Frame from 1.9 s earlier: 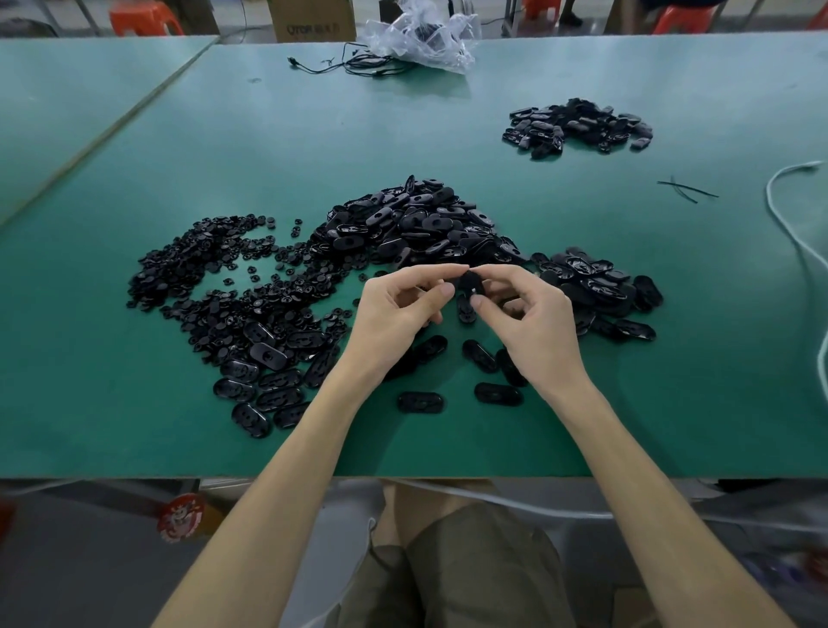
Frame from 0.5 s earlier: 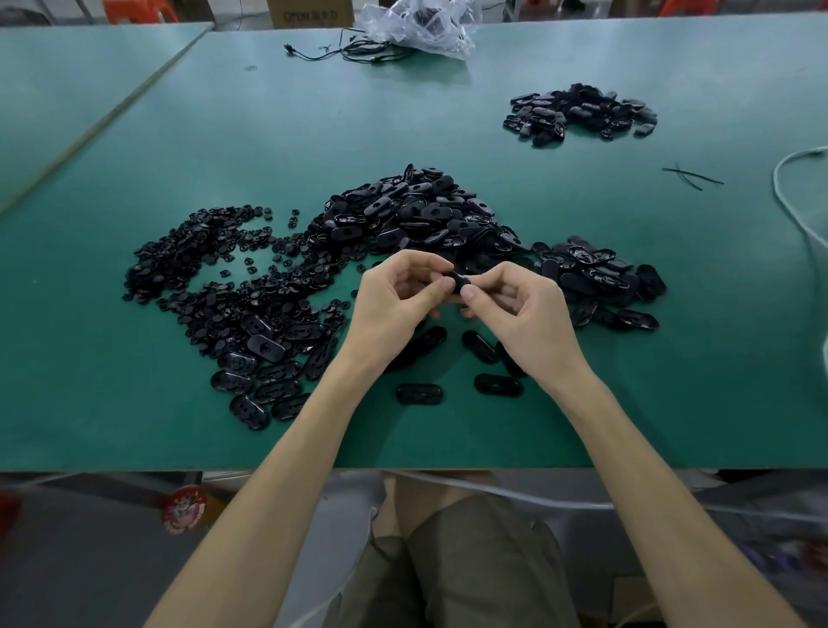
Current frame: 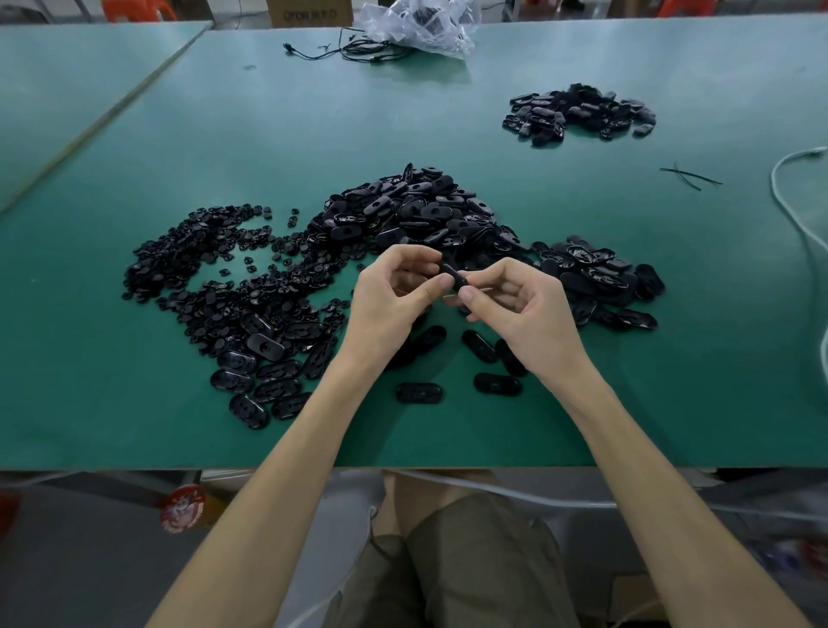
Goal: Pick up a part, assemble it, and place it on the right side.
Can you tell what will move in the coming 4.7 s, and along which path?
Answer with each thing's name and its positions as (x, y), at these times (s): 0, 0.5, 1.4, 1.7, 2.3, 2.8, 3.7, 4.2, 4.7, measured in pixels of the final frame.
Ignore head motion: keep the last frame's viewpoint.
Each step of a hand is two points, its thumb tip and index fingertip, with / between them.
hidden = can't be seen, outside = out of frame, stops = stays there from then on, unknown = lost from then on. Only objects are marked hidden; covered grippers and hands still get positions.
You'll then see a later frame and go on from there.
black oval plastic shell: (453, 277) (447, 275) (459, 279) (460, 282) (459, 285) (447, 293) (448, 270) (564, 250) hidden
left hand: (448, 280)/(437, 261) (444, 281)/(437, 271) (447, 283)/(456, 269) (449, 287)/(457, 272) (446, 294)/(458, 275) (440, 300)/(463, 286) (436, 280)/(443, 262) (542, 250)/(558, 236) (525, 238)/(549, 231)
right hand: (465, 296)/(469, 292) (463, 294)/(461, 286) (456, 296)/(456, 298) (468, 287)/(472, 278) (467, 291)/(471, 282) (460, 303)/(464, 296) (462, 296)/(466, 278) (458, 319)/(475, 315) (460, 322)/(474, 324)

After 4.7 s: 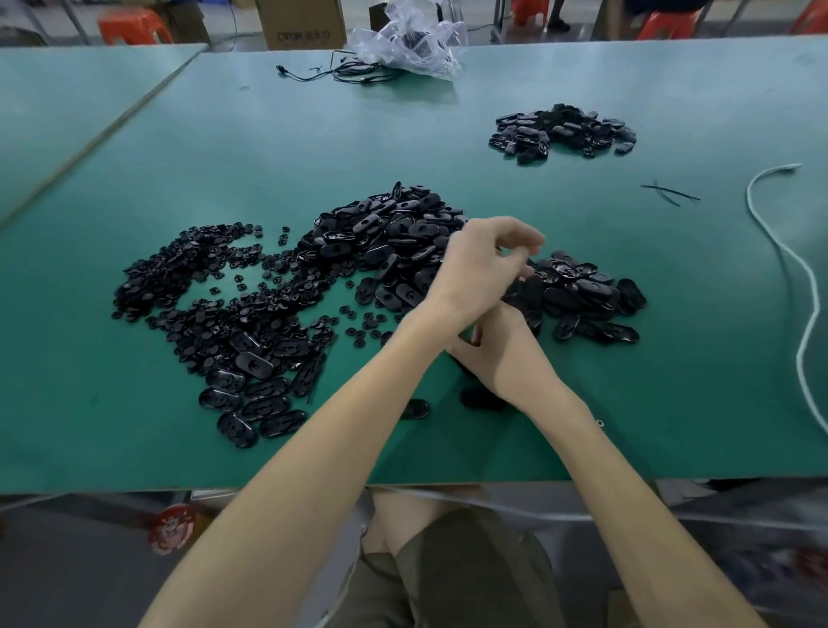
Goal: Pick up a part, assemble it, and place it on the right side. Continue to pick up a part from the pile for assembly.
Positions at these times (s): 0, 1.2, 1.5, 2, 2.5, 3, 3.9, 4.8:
left hand: (510, 254)/(533, 247) (366, 299)/(364, 292) (351, 313)/(345, 311) (361, 279)/(367, 284) (415, 291)/(419, 294) (423, 296)/(427, 297) (433, 309)/(428, 302) (435, 305)/(429, 298)
right hand: (449, 336)/(462, 338) (448, 312)/(445, 310) (447, 317)/(437, 312) (437, 327)/(433, 303) (440, 320)/(437, 292) (443, 322)/(440, 286) (450, 319)/(448, 297) (446, 318)/(450, 298)

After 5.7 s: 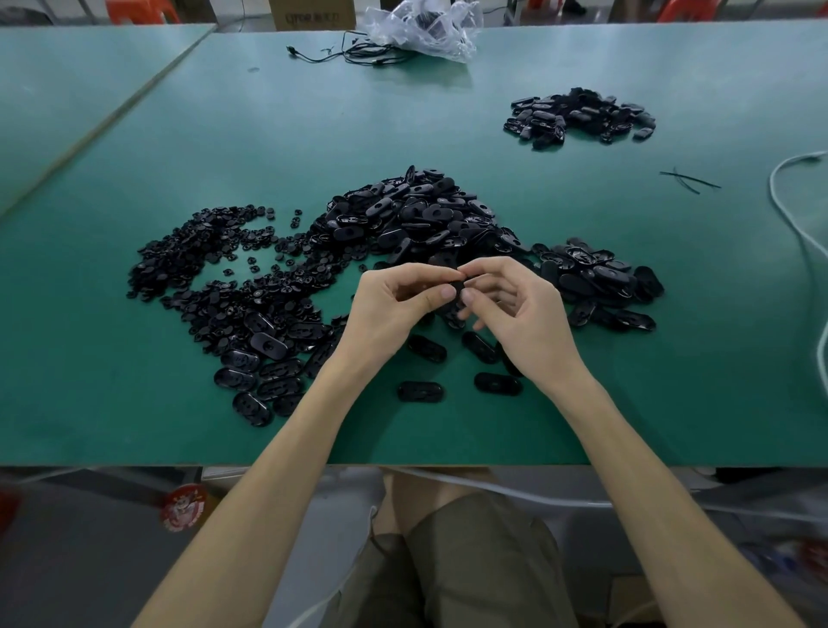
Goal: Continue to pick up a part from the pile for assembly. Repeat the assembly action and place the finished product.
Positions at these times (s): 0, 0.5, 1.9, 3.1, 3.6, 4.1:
black oval plastic shell: (457, 290) (459, 289) (447, 294) (446, 274) (570, 246) hidden
left hand: (450, 293)/(456, 276) (440, 277)/(452, 272) (440, 301)/(453, 288) (432, 280)/(437, 266) (556, 250)/(557, 239) (553, 232)/(565, 228)
right hand: (467, 295)/(463, 275) (475, 289)/(471, 274) (459, 308)/(464, 299) (457, 303)/(466, 277) (459, 314)/(462, 310) (472, 311)/(466, 303)

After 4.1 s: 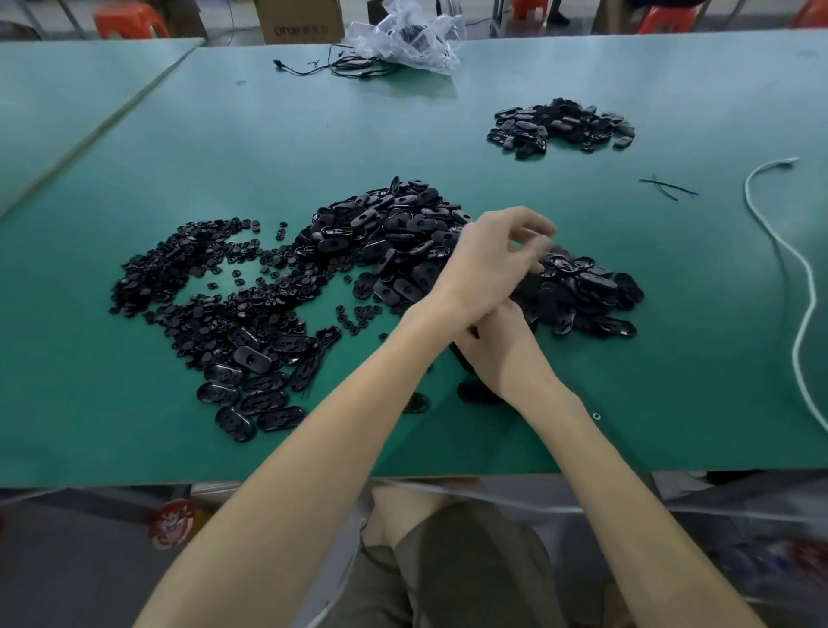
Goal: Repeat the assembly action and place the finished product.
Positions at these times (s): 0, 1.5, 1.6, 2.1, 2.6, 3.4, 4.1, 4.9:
black oval plastic shell: hidden (441, 302) (441, 301) (442, 298) (473, 266) (461, 270) (449, 280) (460, 279)
left hand: (534, 240)/(546, 236) (408, 282)/(411, 282) (424, 282)/(426, 280) (405, 265)/(417, 291) (409, 277)/(422, 294) (410, 271)/(418, 293) (441, 300)/(436, 295) (441, 302)/(433, 295)
right hand: (458, 319)/(453, 312) (459, 303)/(451, 294) (458, 304)/(450, 294) (450, 312)/(444, 290) (475, 285)/(484, 258) (461, 292)/(465, 275) (455, 296)/(461, 280) (462, 280)/(461, 283)

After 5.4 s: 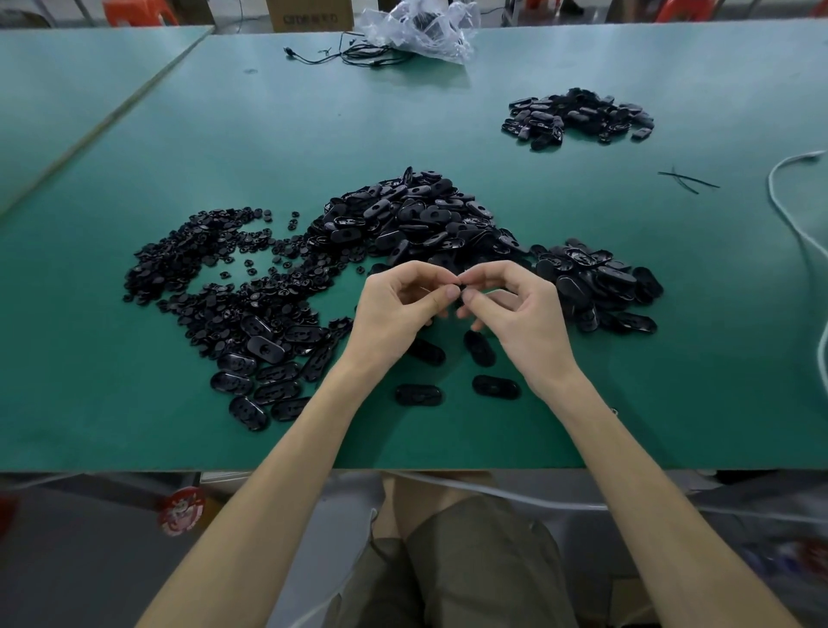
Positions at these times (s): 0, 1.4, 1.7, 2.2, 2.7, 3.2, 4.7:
black oval plastic shell: (462, 290) (470, 270) (464, 275) (463, 277) (472, 276) (479, 272) (455, 287)
left hand: (454, 292)/(453, 286) (446, 284)/(442, 277) (445, 283)/(442, 278) (446, 286)/(438, 275) (450, 289)/(454, 275) (443, 286)/(447, 274) (444, 292)/(436, 284)
right hand: (468, 295)/(464, 281) (491, 270)/(494, 269) (475, 277)/(481, 280) (472, 281)/(480, 277) (488, 276)/(491, 263) (495, 269)/(497, 263) (460, 297)/(465, 284)

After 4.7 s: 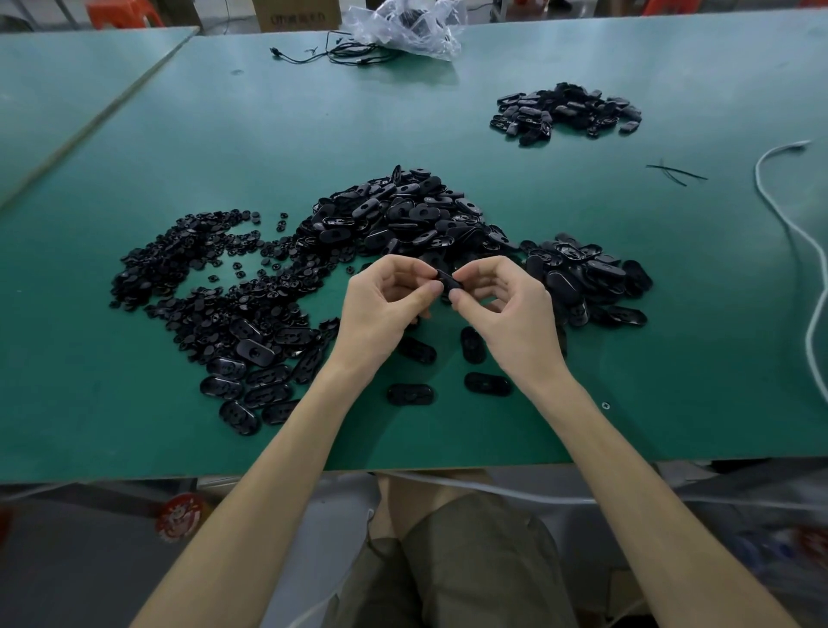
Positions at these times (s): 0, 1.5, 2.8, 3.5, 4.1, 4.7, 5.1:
black oval plastic shell: (448, 284) (428, 273) (452, 285) (457, 281) (448, 286) (450, 286) (455, 278)
left hand: (436, 289)/(429, 281) (430, 279)/(424, 261) (447, 298)/(446, 276) (442, 277)/(451, 271) (447, 293)/(451, 280) (454, 298)/(455, 278) (439, 293)/(444, 270)
right hand: (452, 293)/(457, 280) (453, 296)/(448, 288) (462, 281)/(466, 275) (469, 276)/(471, 272) (463, 282)/(465, 277) (466, 278)/(468, 273) (474, 272)/(468, 262)

